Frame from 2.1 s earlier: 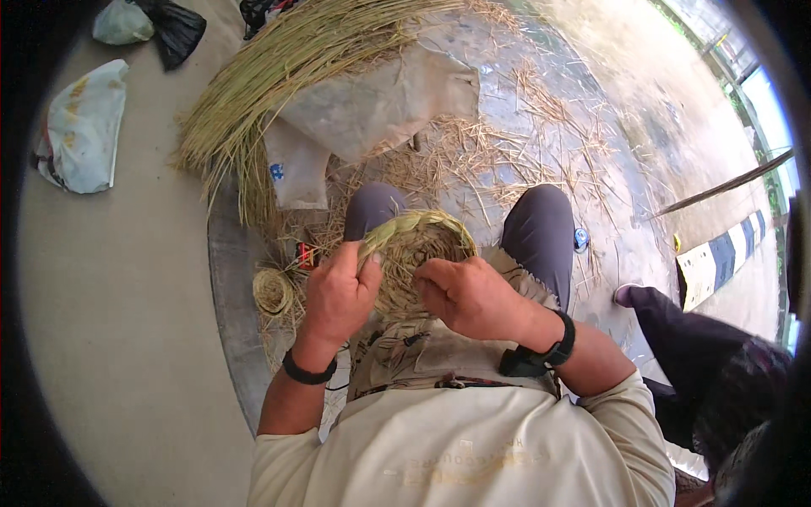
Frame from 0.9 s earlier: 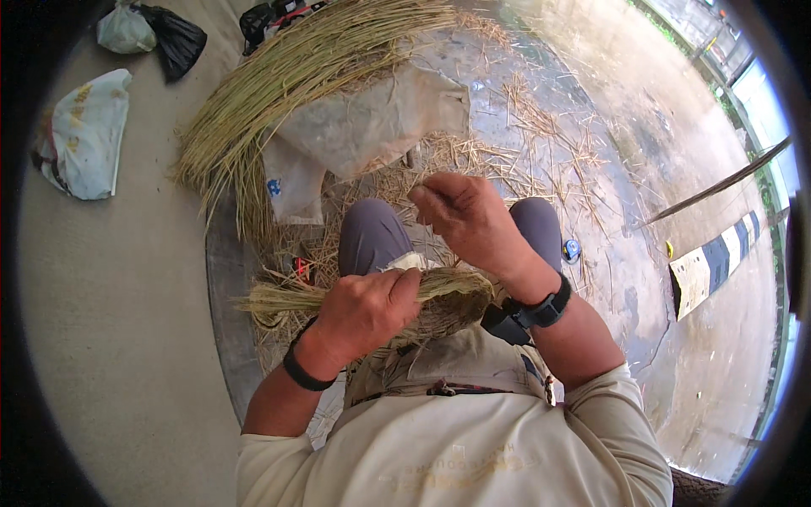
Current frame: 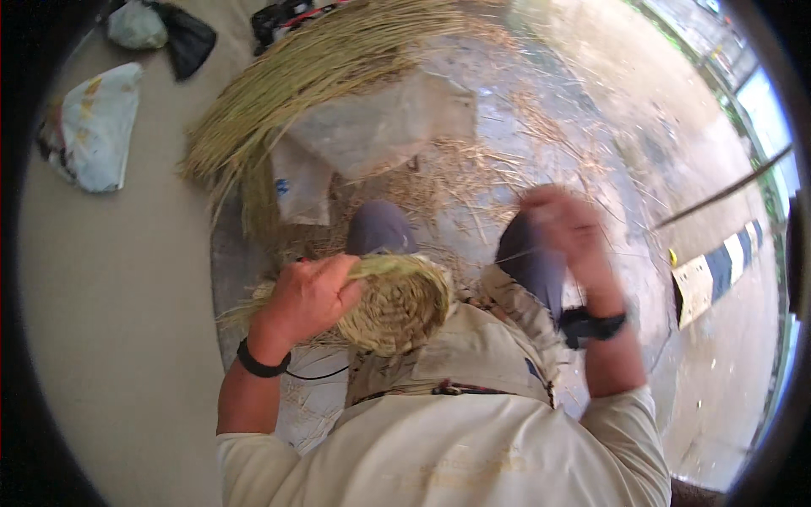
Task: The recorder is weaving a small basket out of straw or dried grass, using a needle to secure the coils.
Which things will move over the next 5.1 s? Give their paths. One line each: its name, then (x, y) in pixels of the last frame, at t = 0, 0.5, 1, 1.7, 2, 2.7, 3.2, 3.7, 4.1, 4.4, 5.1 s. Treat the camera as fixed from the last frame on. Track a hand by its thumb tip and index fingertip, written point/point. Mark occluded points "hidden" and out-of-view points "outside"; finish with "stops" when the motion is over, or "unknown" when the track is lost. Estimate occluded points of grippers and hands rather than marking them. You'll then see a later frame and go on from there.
small coiled straw basket: (394, 303) (425, 306) (425, 309) (439, 289) (441, 284) (407, 273) (420, 272) (412, 265) (428, 309) (444, 297) (328, 286)
long metal needle with thread: (645, 186) (481, 225) (473, 211) (371, 385) (396, 362) (457, 283) (408, 278) (359, 240) (399, 218) (425, 178) (445, 228)
left hand: (351, 283)/(349, 261) (392, 282)/(406, 247) (385, 293)/(394, 262) (395, 290)/(397, 264) (403, 286)/(395, 277) (365, 269)/(355, 267) (384, 273)/(375, 267) (373, 265)/(365, 250) (405, 287)/(402, 269) (408, 287)/(408, 264) (289, 276)/(285, 259)
right hand: (546, 220)/(531, 194) (484, 254)/(472, 260) (478, 215)/(470, 239) (391, 378)/(375, 370) (417, 359)/(401, 352) (493, 305)/(488, 289) (426, 302)/(431, 297) (417, 301)/(423, 297) (415, 257)/(424, 250) (412, 224)/(411, 215) (662, 194)/(653, 176)

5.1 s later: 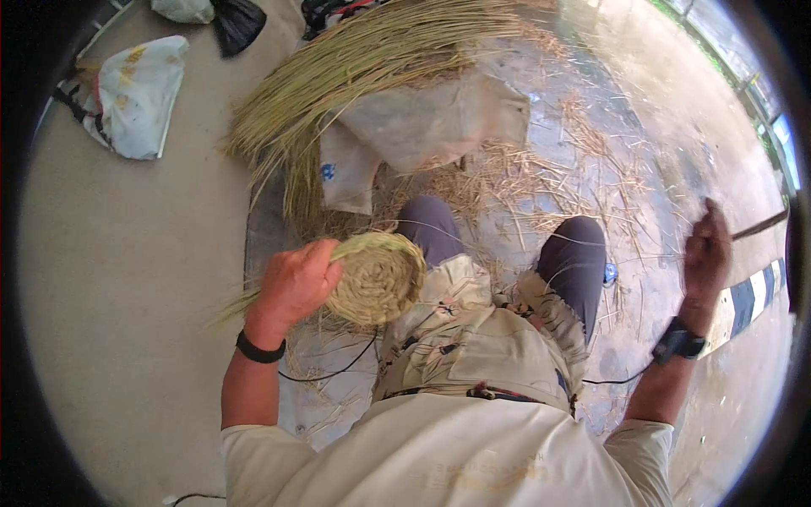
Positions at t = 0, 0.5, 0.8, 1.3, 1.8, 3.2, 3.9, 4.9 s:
small coiled straw basket: (375, 278) (462, 305) (471, 305) (486, 315) (508, 272) (481, 272) (491, 274) (396, 277)
long metal needle with thread: (498, 231) (504, 259) (506, 258) (509, 255) hidden (477, 274) (449, 222) (469, 231)
left hand: (336, 264)/(334, 246) (430, 269)/(446, 239) (443, 268)/(465, 243) (446, 284)/(455, 261) (460, 279)/(469, 254) (447, 259)/(442, 246) (458, 268)/(455, 249) (358, 262)/(358, 238)
right hand: (700, 219)/(694, 200) (514, 282)/(506, 280) (545, 224)/(525, 242) (518, 278)/(524, 283) (466, 310)/(461, 301) (488, 302)/(495, 296) (475, 278)/(480, 276) (712, 210)/(702, 188)

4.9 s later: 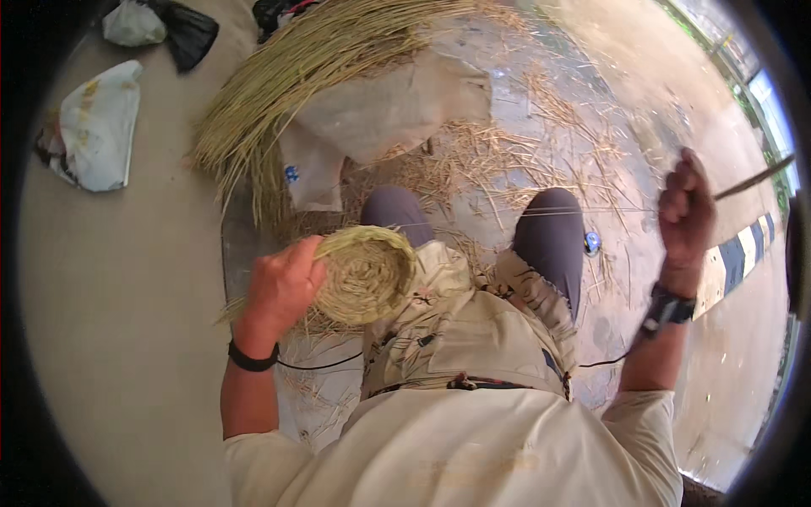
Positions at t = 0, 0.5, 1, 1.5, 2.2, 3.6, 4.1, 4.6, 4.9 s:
small coiled straw basket: (361, 274) (437, 300) (445, 298) (444, 297) (457, 274) (456, 257) (460, 255) (467, 290) (448, 279)
long metal needle with thread: (430, 218) (441, 221) hidden hidden (402, 367) (430, 261) (407, 211) (458, 142) (472, 159)
left hand: (321, 263)/(318, 239) (402, 269)/(411, 238) (418, 264)/(432, 236) (401, 270)/(403, 248) (420, 272)/(411, 255) (415, 261)/(404, 254) (419, 259)/(411, 248) (430, 272)/(431, 256) (405, 261)/(404, 245)
right hand: (691, 171)/(679, 149) (460, 241)/(445, 237) (502, 163)/(479, 186) (517, 184)/(499, 205) (421, 358)/(411, 353) (447, 284)/(448, 279) (441, 275)/(449, 270) (442, 191)/(444, 192) (536, 141)/(500, 132)

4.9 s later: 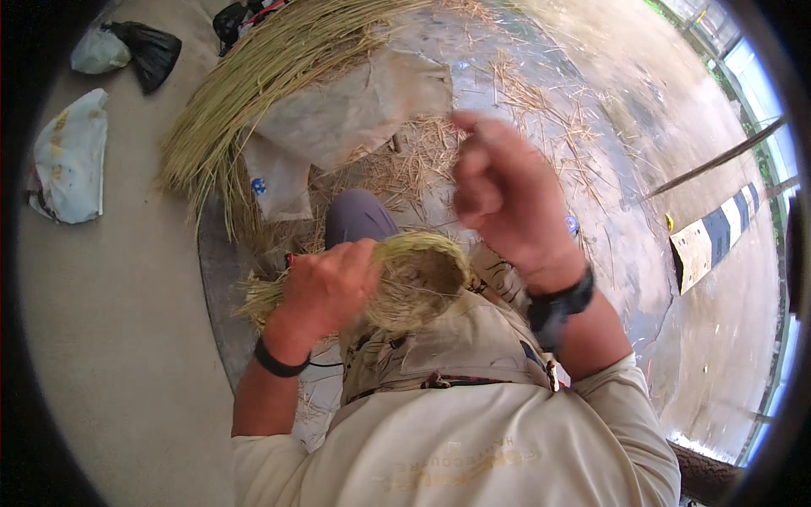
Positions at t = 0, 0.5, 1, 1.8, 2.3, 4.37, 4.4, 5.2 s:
small coiled straw basket: (413, 280) (380, 291) (416, 302) (426, 303) (427, 270) (421, 248) (418, 247) (434, 292)
long metal needle with thread: (427, 156) (451, 182) (472, 206) (413, 311) (366, 388) (357, 204) (354, 204) (386, 166)
left hand: (369, 266)/(365, 250) (330, 272)/(327, 250) (380, 269)/(395, 234) (383, 272)/(381, 255) (378, 268)/(379, 240) (381, 252)/(370, 243) (379, 254)/(371, 244) (401, 269)/(396, 265)
right hand: (487, 132)/(449, 126) (538, 177)/(520, 162) (474, 232)/(470, 251) (464, 234)/(473, 260) (375, 374)/(366, 360) (400, 267)/(402, 264) (404, 266)/(408, 261) (416, 208)/(410, 193)

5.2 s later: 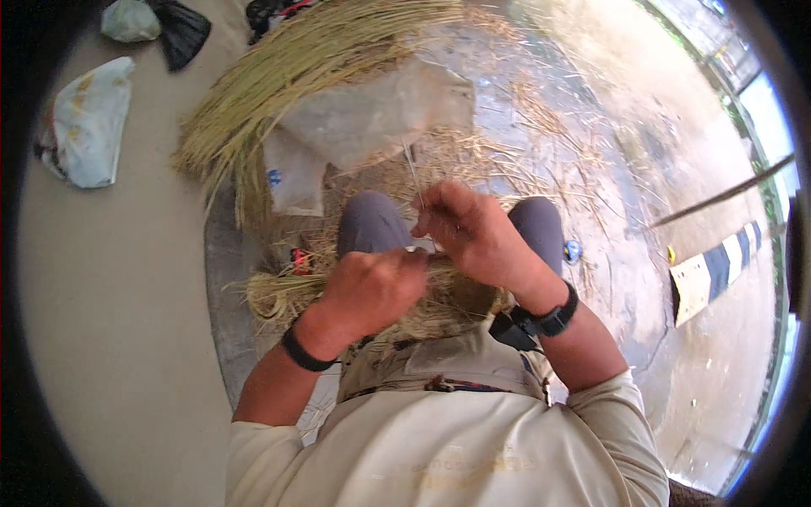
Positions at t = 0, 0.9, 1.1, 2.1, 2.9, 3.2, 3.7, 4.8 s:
small coiled straw basket: (444, 299) (435, 308) (433, 307) (454, 309) (429, 279) (431, 271) (439, 270) (453, 295)
long metal needle with thread: (413, 172) (453, 229) (493, 224) hidden hidden (459, 254) (421, 269) (429, 159)
left hand: (414, 274)/(410, 269) (394, 273)/(413, 238) (397, 273)/(419, 241) (415, 277)/(418, 257) (392, 252)/(382, 249) (392, 247)/(382, 241) (399, 256)/(391, 244) (422, 277)/(416, 263)
right hand: (437, 216)/(432, 200) (461, 254)/(447, 252) (496, 256)/(487, 269) (517, 197)/(498, 216) (552, 263)/(541, 245) (484, 291)/(478, 278) (444, 301)/(443, 289) (426, 203)/(433, 210)

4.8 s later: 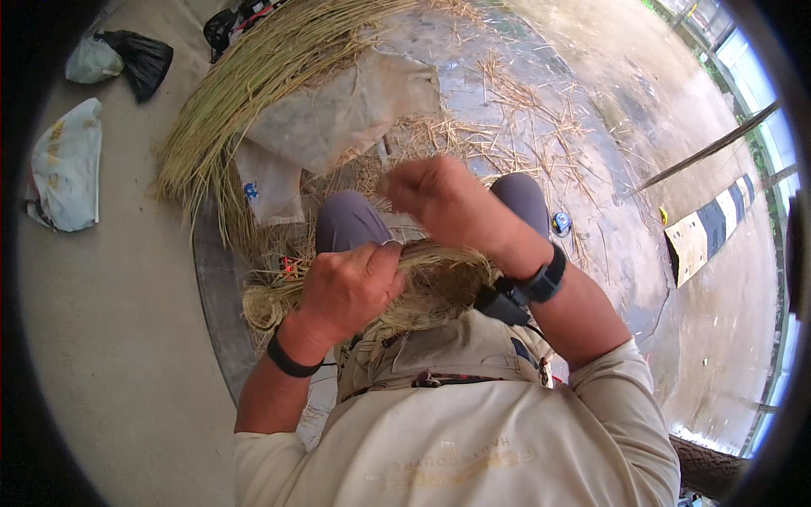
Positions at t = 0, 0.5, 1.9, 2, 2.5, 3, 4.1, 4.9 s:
small coiled straw basket: (431, 286) (362, 285) (404, 298) (408, 300) (414, 271) (379, 266) (413, 255) (437, 284)
long metal needle with thread: (387, 152) hidden (437, 207) (425, 234) (348, 395) hidden (355, 232) (373, 167)
left hand: (397, 272)/(388, 258) (326, 266)/(317, 251) (357, 275)/(361, 250) (359, 275)/(361, 254) (371, 274)/(370, 240) (339, 250)/(333, 246) (363, 257)/(355, 243) (389, 271)/(389, 250)
right hand: (389, 197)/(398, 202) (603, 109)/(583, 104) (433, 228)/(434, 245) (445, 212)/(443, 234) (370, 368)/(359, 355) (513, 229)/(504, 216) (385, 267)/(390, 263) (383, 209)/(393, 204)

